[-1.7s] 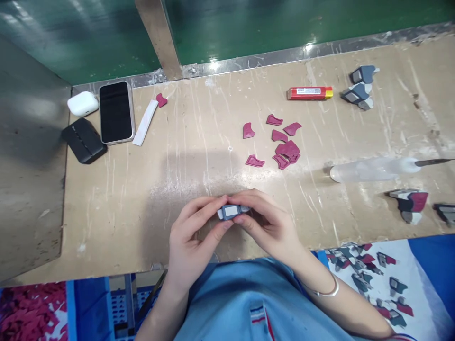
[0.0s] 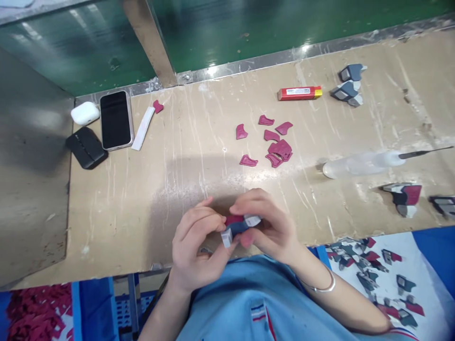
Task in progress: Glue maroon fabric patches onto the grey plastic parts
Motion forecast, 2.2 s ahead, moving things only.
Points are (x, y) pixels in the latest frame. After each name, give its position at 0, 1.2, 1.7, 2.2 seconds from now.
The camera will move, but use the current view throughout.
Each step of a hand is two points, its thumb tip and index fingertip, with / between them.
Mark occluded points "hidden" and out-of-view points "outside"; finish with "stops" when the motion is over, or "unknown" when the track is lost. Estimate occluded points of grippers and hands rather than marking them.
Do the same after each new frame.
grey plastic part with maroon patch: (238, 227) (413, 187) hidden hidden
small stack of grey parts with maroon patches: (403, 197) (426, 187) hidden hidden
dark grey plastic part: (444, 207) (439, 197) hidden hidden
right hand: (239, 242)/(227, 219) (399, 182)/(411, 176) (403, 231)/(414, 235) (416, 124)/(400, 115)

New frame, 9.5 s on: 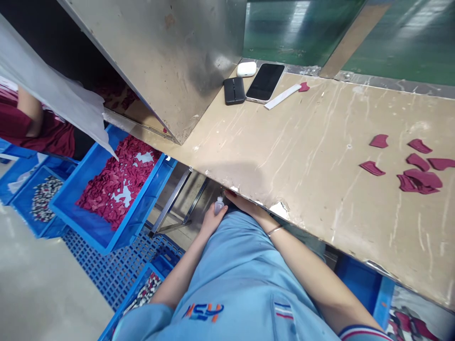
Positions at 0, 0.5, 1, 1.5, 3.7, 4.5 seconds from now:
clear glue bottle with needle tip: (219, 205) (219, 204) (196, 201) (346, 128) (358, 93) (358, 93)
red lighter: hidden hidden (230, 211) outside hidden hidden
bunch of grey and white plastic parts: hidden hidden outside outside outside (200, 199)
left hand: (226, 206)/(222, 206) (226, 206)/(222, 206) (206, 194)/(203, 199) (335, 146)/(319, 142) (382, 206)/(353, 138) (213, 207)/(196, 183)

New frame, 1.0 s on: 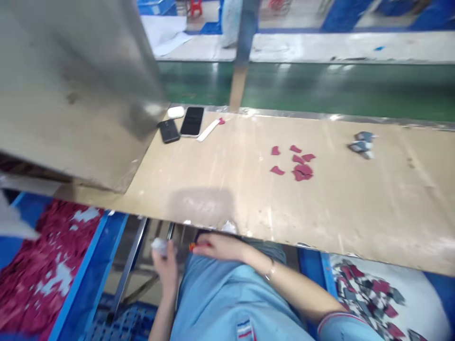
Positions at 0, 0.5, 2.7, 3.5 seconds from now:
clear glue bottle with needle tip: (160, 247) (251, 154) (253, 127) (253, 127)
red lighter: (193, 247) (381, 189) outside hidden
bunch of grey and white plastic parts: (363, 145) (363, 145) (340, 163) (155, 251)
left hand: (171, 234)/(170, 240) (253, 164)/(245, 163) (277, 211)/(253, 162) (172, 253)/(151, 231)
right hand: (193, 264)/(208, 266) (392, 182)/(383, 186) (340, 156)/(333, 177) (124, 244)/(151, 249)

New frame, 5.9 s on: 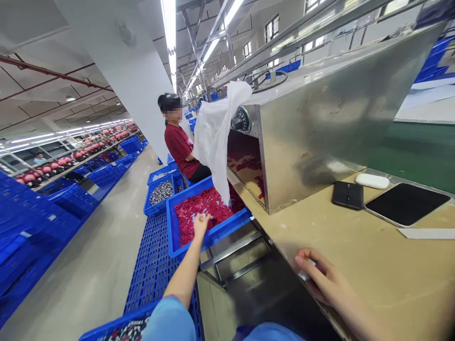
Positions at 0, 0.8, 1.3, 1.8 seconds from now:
left hand: (209, 210)/(206, 209) (206, 213)/(203, 213) (209, 225)/(204, 224) (209, 225)/(204, 224)

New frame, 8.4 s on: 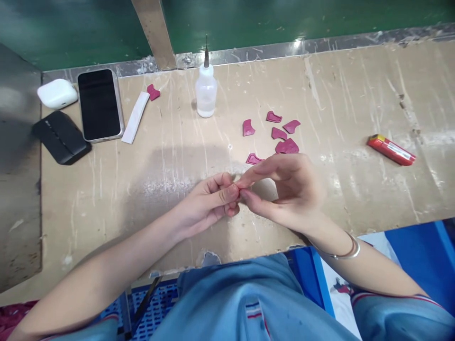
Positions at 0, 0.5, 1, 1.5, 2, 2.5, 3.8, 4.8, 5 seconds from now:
left hand: (251, 189)/(227, 194) (248, 184)/(227, 192) (249, 176)/(222, 188) (247, 177)/(217, 185) (248, 180)/(218, 186) (253, 183)/(223, 189) (253, 184)/(221, 189) (250, 181)/(219, 186) (250, 182)/(219, 186)
right hand: (239, 191)/(252, 177) (235, 188)/(243, 179) (234, 187)/(246, 165) (234, 185)/(243, 164) (235, 184)/(246, 170) (238, 185)/(247, 169) (234, 185)/(251, 173) (232, 185)/(247, 168) (231, 184)/(244, 166)

